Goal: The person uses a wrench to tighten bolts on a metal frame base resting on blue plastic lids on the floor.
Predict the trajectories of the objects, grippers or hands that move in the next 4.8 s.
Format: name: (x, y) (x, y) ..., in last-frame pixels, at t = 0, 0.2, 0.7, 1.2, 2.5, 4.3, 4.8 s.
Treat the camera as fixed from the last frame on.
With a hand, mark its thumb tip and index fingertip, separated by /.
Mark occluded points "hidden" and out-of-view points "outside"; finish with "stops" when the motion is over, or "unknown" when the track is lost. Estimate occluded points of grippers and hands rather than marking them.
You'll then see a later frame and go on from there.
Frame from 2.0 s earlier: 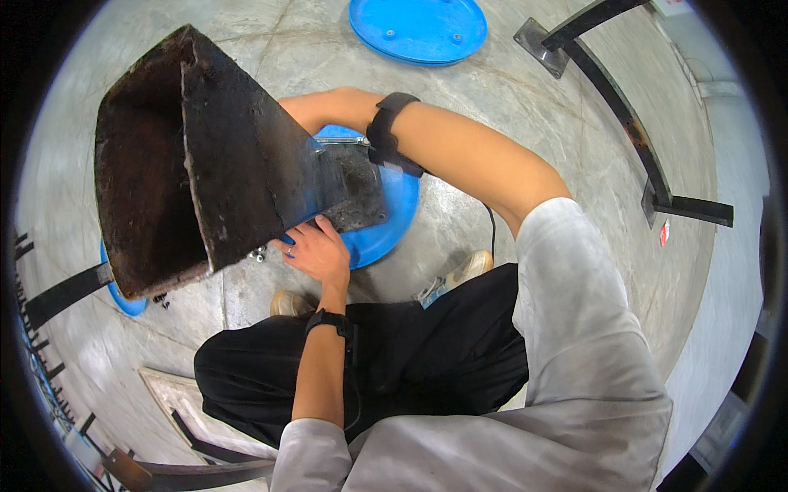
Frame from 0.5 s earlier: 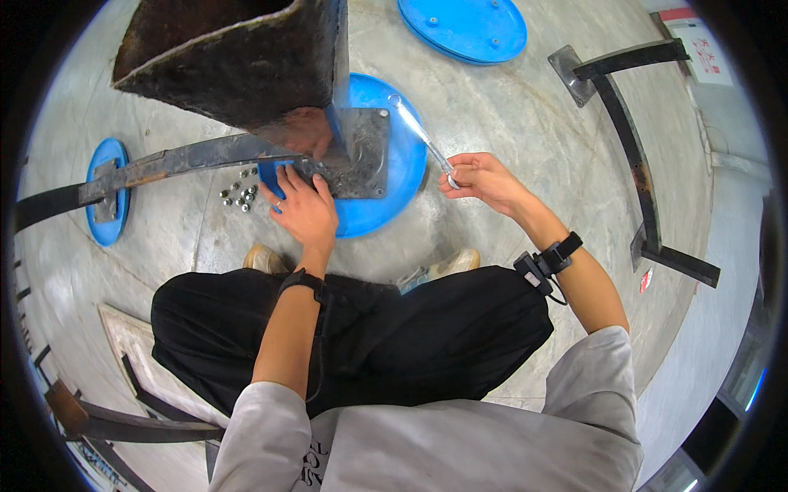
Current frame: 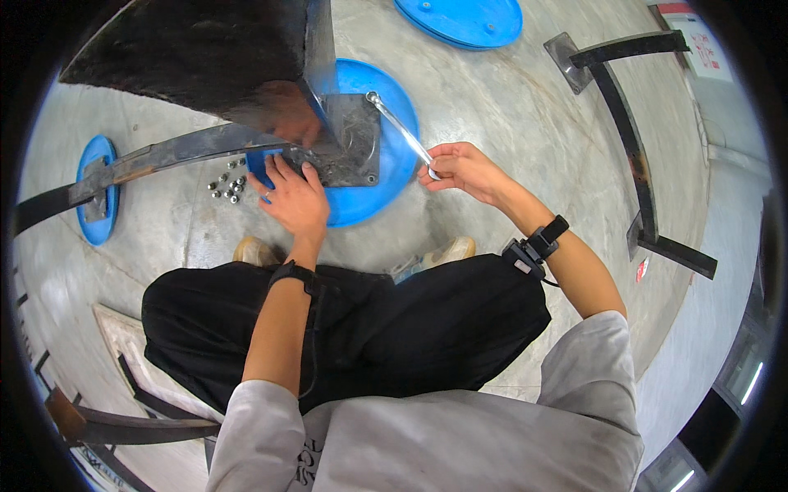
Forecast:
silver combination wrench: (404, 133) (408, 133) (402, 136) (402, 136) (353, 65) (568, 119) (564, 151)
small steel nut: (372, 97) (376, 98) (374, 98) (375, 98) (368, 105) (332, 85) hidden
right hand: (435, 167)/(424, 163) (438, 166)/(428, 163) (428, 172)/(419, 168) (428, 172)/(422, 171) (326, 25)/(321, 17) (565, 135)/(551, 119) (586, 139)/(575, 132)

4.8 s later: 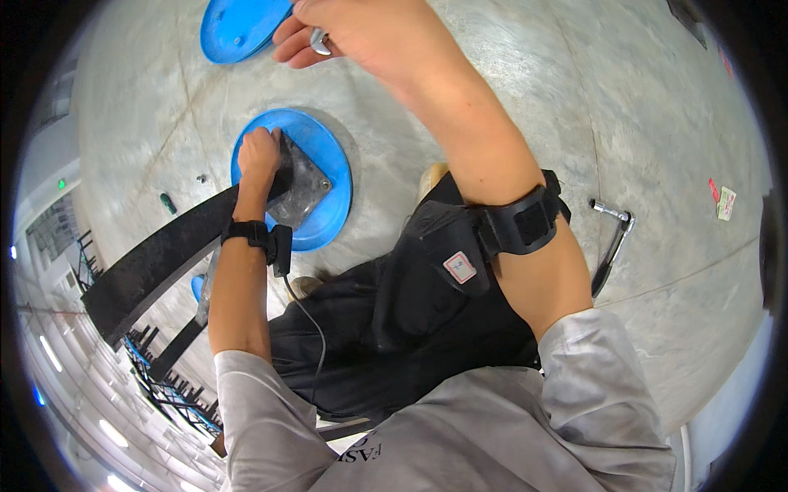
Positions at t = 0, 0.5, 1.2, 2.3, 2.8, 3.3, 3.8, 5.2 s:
silver combination wrench: (319, 39) (316, 40) (330, 56) (319, 59) (320, 61) hidden hidden hidden
small steel nut: hidden hidden hidden hidden (276, 135) (275, 138) (277, 138) (248, 370)
left hand: (279, 132)/(266, 141) (275, 134)/(263, 143) (283, 138)/(275, 133) (270, 140)/(271, 136) (277, 144)/(271, 135) (281, 147)/(272, 143) (284, 143)/(277, 133) (265, 359)/(256, 341)
right hand: outside/(292, 19) (312, 6)/(296, 31) (315, 20)/(304, 41) (317, 23)/(306, 44) (326, 25)/(316, 43) (317, 22)/(306, 41) (315, 31)/(308, 50) unknown

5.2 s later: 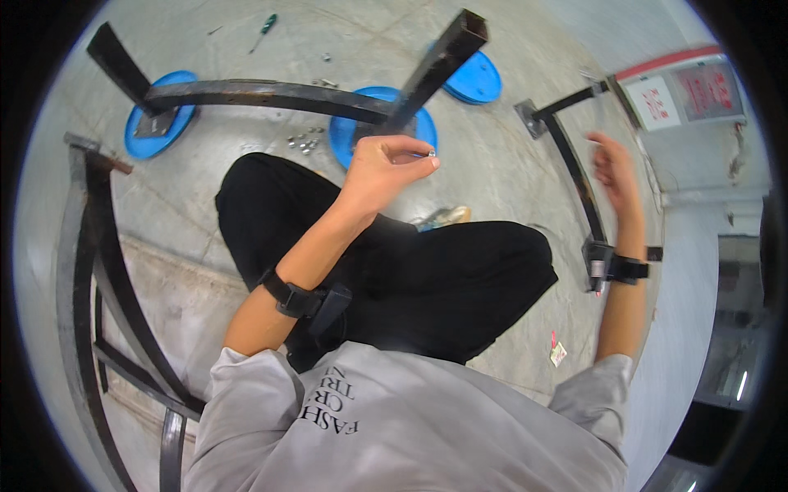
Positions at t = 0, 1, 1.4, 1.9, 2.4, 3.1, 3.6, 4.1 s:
silver combination wrench: hidden (429, 196) (425, 189) (448, 184) (507, 219) (399, 131) (387, 141) (386, 135)
small steel nut: (432, 155) (269, 150) (282, 147) stops
left hand: (434, 168)/(431, 157) (265, 159)/(265, 156) (269, 156)/(272, 148) (391, 102)/(389, 66) (437, 102)/(424, 69) (378, 151)/(369, 150) (395, 174)/(382, 174) (405, 155)/(390, 153)
right hand: (600, 139)/(586, 138) (436, 209)/(427, 214) (434, 202)/(424, 207) (459, 205)/(447, 208) (512, 235)/(501, 233) (415, 134)/(417, 143) (400, 146)/(402, 159) (398, 140)/(407, 153)

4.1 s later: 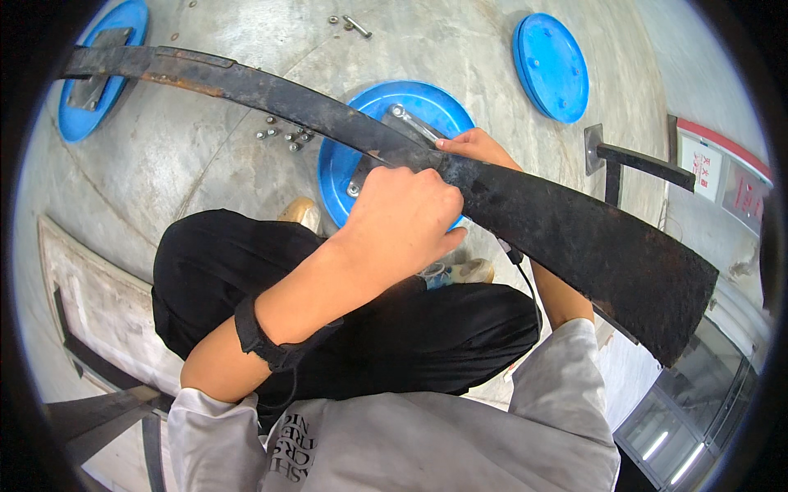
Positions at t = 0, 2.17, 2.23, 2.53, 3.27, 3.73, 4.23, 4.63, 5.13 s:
silver combination wrench: (424, 130) (384, 99) (388, 95) (455, 89) (436, 135) (438, 129) (413, 67) (398, 80) (455, 129)
left hand: (452, 231)/(430, 220) (512, 234)/(530, 175) (512, 237)/(532, 177) (522, 237)/(534, 179) (515, 229)/(529, 178) (523, 234)/(530, 177) stops
right hand: (440, 147)/(445, 165) (364, 82)/(337, 60) (376, 67)/(357, 42) (494, 65)/(491, 58) (469, 190)/(467, 186) (471, 147)/(471, 145) (419, 26)/(421, 21) (414, 64)/(408, 69) (494, 146)/(490, 142)

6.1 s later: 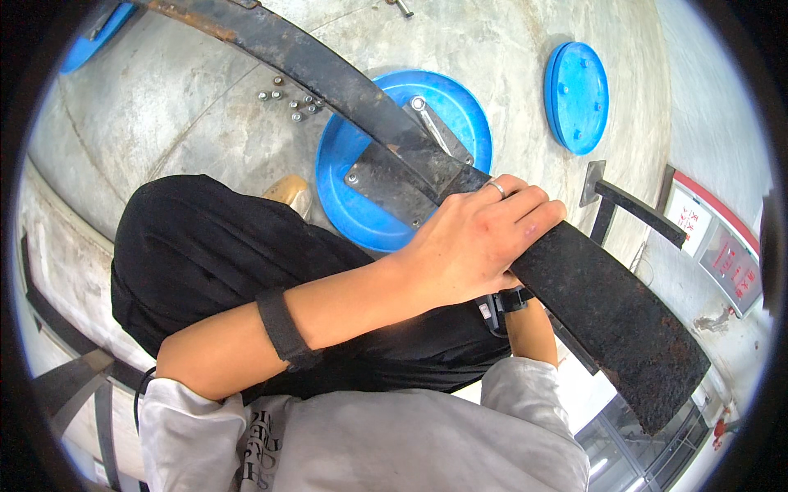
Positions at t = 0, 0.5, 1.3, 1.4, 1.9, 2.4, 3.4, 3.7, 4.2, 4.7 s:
silver combination wrench: (437, 135) (465, 108) (505, 92) (509, 116) (450, 133) (442, 136) (466, 105) (447, 64) (480, 96) (451, 137)
left hand: (529, 261)/(558, 212) (519, 265)/(555, 216) (522, 263)/(556, 216) (519, 261)/(554, 216) (520, 261)/(555, 214) (514, 260)/(554, 212) (526, 268)/(555, 217) (526, 262)/(554, 215) (525, 261)/(554, 216) (511, 265)/(558, 212)
right hand: (478, 189)/(476, 185) (511, 111)/(510, 104) (547, 103)/(541, 99) (553, 127)/(546, 124) (498, 184)/(492, 182) (498, 187)/(493, 186) (512, 108)/(512, 101) (484, 22)/(483, 17) (543, 107)/(537, 103) (497, 183)/(493, 181)

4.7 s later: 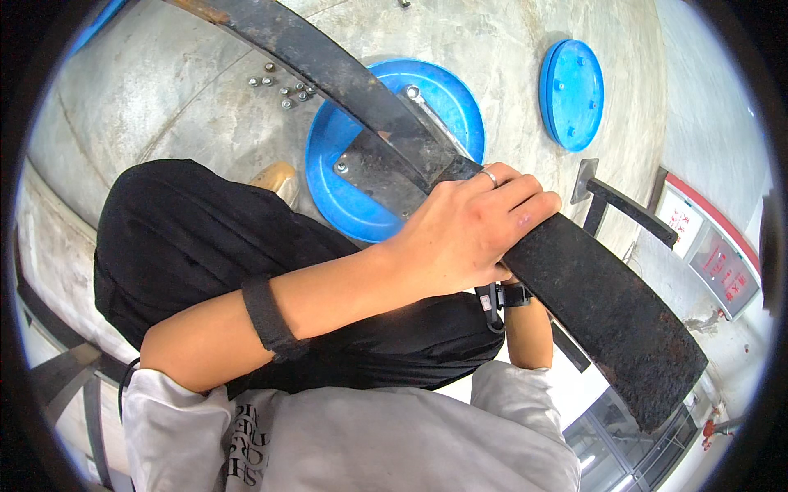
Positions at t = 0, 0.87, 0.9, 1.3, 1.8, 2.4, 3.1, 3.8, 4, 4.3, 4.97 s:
silver combination wrench: (443, 128) (457, 57) (453, 56) (484, 69) (450, 128) (444, 125) (451, 62) (442, 127) (437, 126) (430, 125) (449, 55)
left hand: (503, 257)/(552, 204) (518, 254)/(548, 207) (519, 255)/(549, 208) (516, 256)/(548, 208) (501, 254)/(550, 205) (514, 254)/(548, 206) (523, 255)/(553, 210) (503, 246)/(550, 204) (509, 250)/(550, 206) (514, 252)/(550, 206) (522, 258)/(552, 211)
right hand: (489, 175)/(485, 173) (505, 34)/(495, 29) (498, 31)/(488, 25) (528, 80)/(518, 72) (490, 162)/(485, 154) (480, 162)/(473, 161) (504, 58)/(493, 54) (493, 178)/(488, 170) (485, 180)/(482, 172) (474, 181)/(472, 175) (488, 18)/(479, 5)

